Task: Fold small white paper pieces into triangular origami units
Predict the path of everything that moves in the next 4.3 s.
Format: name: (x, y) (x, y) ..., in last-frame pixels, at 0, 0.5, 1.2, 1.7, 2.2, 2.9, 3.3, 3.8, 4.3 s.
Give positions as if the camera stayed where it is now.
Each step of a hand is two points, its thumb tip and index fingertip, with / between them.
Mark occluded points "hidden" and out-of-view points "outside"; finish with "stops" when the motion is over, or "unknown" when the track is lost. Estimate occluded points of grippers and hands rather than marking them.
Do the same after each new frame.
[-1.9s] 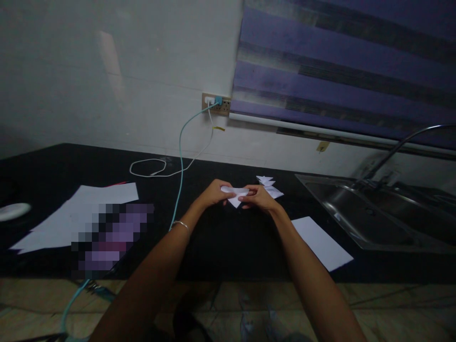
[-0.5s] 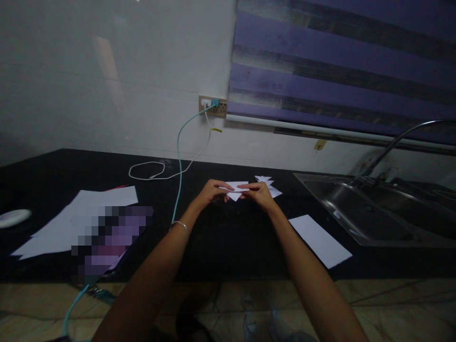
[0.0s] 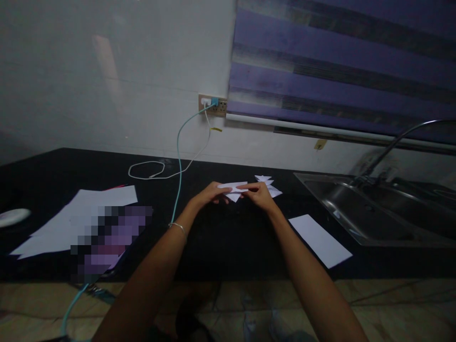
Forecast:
left hand: (234, 190)/(235, 194) (233, 191)/(233, 194) (236, 194)/(233, 200) (233, 194)/(233, 201) (231, 186)/(231, 194) (232, 183)/(232, 184) (232, 183)/(232, 183) stops
right hand: (241, 192)/(237, 187) (248, 189)/(240, 180) (238, 193)/(240, 197) (243, 192)/(244, 198) (244, 187)/(247, 196) (243, 183)/(242, 183) stops

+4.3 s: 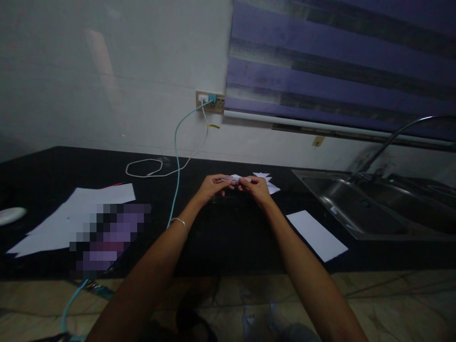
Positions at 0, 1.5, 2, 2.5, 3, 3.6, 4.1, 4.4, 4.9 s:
folded white paper: (235, 179) (235, 176) (230, 178) (228, 184) (228, 183) (228, 187) (231, 189) (229, 188) (222, 192)
left hand: (231, 181)/(234, 180) (230, 179)/(221, 176) (236, 182)/(233, 184) (236, 187)/(232, 198) (232, 185)/(229, 199) (227, 187)/(228, 200) (225, 185)/(225, 201) (230, 188)/(225, 194) (221, 191)/(214, 191)
right hand: (240, 179)/(239, 181) (242, 178)/(242, 177) (237, 180)/(237, 180) (234, 185)/(234, 185) (234, 187)/(234, 186) (233, 190)/(233, 188) (236, 193)/(235, 190) (235, 195)/(233, 190) (236, 196)/(227, 197)

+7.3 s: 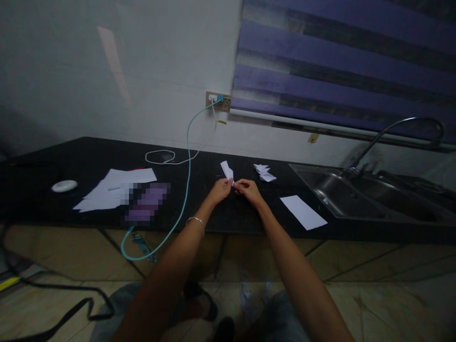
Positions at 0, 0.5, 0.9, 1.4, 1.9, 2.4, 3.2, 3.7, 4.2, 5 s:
folded white paper: (228, 173) (232, 173) (230, 176) (232, 176) (230, 180) (231, 183) (234, 190) stops
right hand: (234, 185)/(235, 187) (234, 186)/(235, 192) (237, 186)/(239, 192) (234, 186)/(237, 195) (228, 192)/(229, 197) (239, 182)/(238, 188) (238, 181)/(240, 186) (237, 181)/(239, 187) (238, 181)/(239, 186) (237, 181)/(238, 181)

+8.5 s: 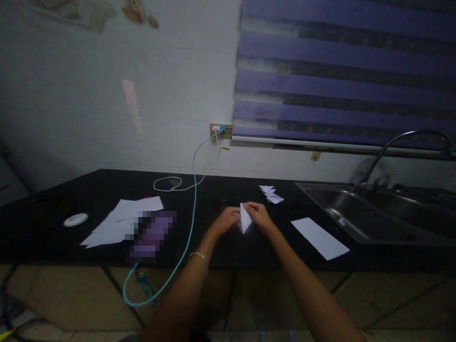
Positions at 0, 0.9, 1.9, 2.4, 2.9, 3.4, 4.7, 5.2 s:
folded white paper: (244, 219) (239, 214) (238, 209) (240, 215) (240, 212) (238, 207) (241, 205) (242, 205)
left hand: (243, 217)/(245, 220) (243, 210)/(242, 209) (244, 214)/(243, 211) (245, 214)/(244, 218) (243, 209)/(243, 216) (237, 204)/(238, 213) (237, 204)/(237, 205) (239, 204)/(235, 206)
right hand: (243, 205)/(241, 207) (240, 210)/(238, 204) (246, 205)/(243, 198) (241, 208)/(242, 207) (242, 208)/(242, 207) (243, 208)/(243, 199) (247, 203)/(245, 204) (247, 203)/(247, 204)

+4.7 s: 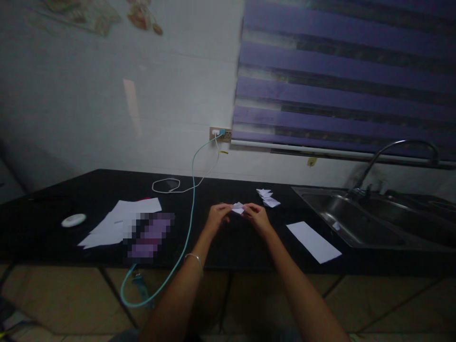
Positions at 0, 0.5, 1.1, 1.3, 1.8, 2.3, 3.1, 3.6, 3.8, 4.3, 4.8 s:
left hand: (234, 207)/(235, 208) (236, 207)/(233, 209) (236, 207)/(236, 207) (236, 209)/(236, 214) (238, 210)/(237, 216) (236, 209)/(235, 218) (236, 207)/(237, 210) stops

